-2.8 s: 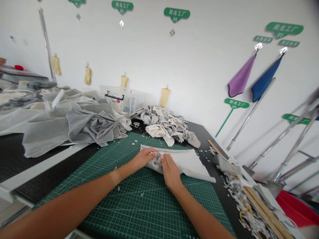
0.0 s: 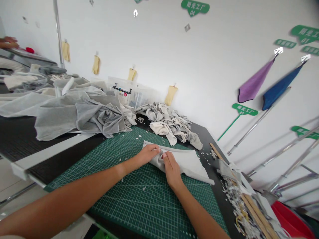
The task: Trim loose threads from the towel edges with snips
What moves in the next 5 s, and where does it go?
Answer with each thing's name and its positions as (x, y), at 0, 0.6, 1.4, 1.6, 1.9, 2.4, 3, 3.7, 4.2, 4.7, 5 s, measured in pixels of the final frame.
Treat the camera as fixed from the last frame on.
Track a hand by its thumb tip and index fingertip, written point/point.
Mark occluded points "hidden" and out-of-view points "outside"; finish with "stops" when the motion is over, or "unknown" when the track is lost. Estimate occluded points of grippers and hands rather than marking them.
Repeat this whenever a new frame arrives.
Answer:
blue-handled thread snips: hidden (162, 155) (162, 154) (162, 154) (162, 154) (162, 155) (162, 154) (162, 152) (163, 153) (168, 153) (171, 153)

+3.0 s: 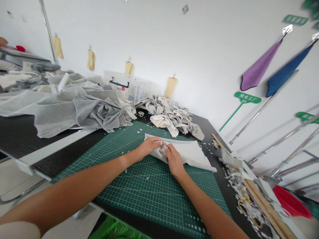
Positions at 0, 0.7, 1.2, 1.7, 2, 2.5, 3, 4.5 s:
light grey towel: (186, 153) (186, 152) (186, 152) (187, 152) (187, 153) (176, 154) (172, 159) (170, 162)
blue-handled thread snips: (164, 146) (163, 144) (165, 145) (170, 145) (173, 145) (177, 172) (175, 139) (171, 145)
left hand: (163, 143)/(163, 147) (162, 142)/(162, 145) (163, 142)/(163, 146) (163, 142)/(164, 144) (161, 139)/(163, 141) (150, 142)/(150, 136) (158, 139)/(160, 136) (162, 142)/(161, 144)

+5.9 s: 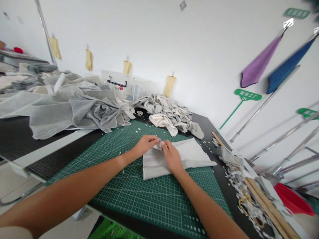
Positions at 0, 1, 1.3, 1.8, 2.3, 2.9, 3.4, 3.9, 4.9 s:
light grey towel: (172, 157) (181, 155) (181, 154) (181, 155) (181, 154) (181, 155) (181, 156) (169, 157) (160, 174)
left hand: (160, 141)/(161, 143) (160, 142)/(161, 144) (161, 141)/(161, 145) (160, 142)/(162, 144) (160, 143)/(162, 145) (160, 143)/(161, 146) (161, 143)/(162, 145) (154, 133)/(155, 136) (156, 141)/(159, 141)

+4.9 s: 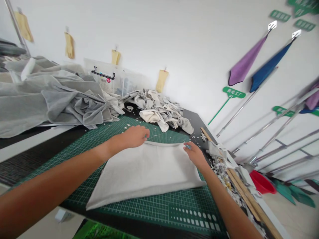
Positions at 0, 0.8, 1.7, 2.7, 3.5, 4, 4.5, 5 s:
light grey towel: (149, 170) (159, 170) stops
left hand: (145, 137)/(148, 137) (181, 144)/(180, 144) (185, 142)/(185, 142) (185, 141)/(185, 143) (184, 142)/(184, 144) (185, 142)/(184, 145) (186, 141)/(185, 143) (180, 134)/(181, 136)

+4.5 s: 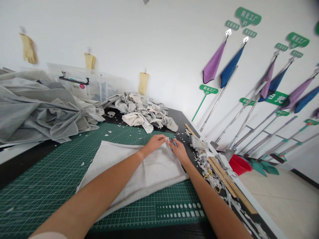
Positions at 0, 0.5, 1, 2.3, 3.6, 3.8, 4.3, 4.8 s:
light grey towel: (147, 171) (147, 171) (147, 171) (146, 152) (131, 174) (130, 179) (129, 188) (129, 193)
blue-handled thread snips: (173, 143) (172, 145) (174, 143) (179, 129) (166, 140) (166, 139) (166, 142) (164, 142)
left hand: (168, 139)/(168, 141) (162, 133)/(164, 135) (165, 136)/(164, 139) (160, 77)/(159, 88) (135, 124)/(135, 125) (149, 133)/(150, 130) (156, 142)/(157, 142) (157, 144)/(156, 147)
right hand: (169, 142)/(171, 146) (169, 144)/(171, 147) (170, 143)/(173, 148) (176, 130)/(184, 140) (161, 140)/(165, 146) (161, 140)/(165, 146) (159, 142)/(161, 143) (158, 143)/(159, 144)

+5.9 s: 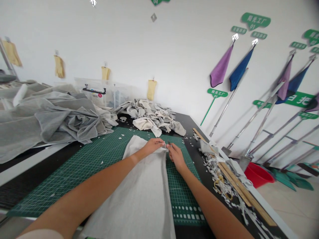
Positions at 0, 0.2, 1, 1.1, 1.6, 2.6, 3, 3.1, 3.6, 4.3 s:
light grey towel: (140, 191) (138, 191) (138, 191) (139, 191) (139, 189) (140, 189) (139, 188) (140, 188) (140, 186) (145, 175)
blue-handled thread snips: (168, 144) (168, 144) (165, 144) (165, 145) (165, 145) (165, 145) (165, 146) (165, 147) (172, 150) hidden
left hand: (165, 144)/(165, 145) (165, 144)/(165, 145) (164, 143)/(165, 145) (164, 143)/(164, 145) (163, 144)/(164, 145) (164, 145)/(164, 146) (164, 145)/(164, 146) (164, 145)/(164, 147) (164, 142)/(165, 143) (162, 111)/(163, 112)

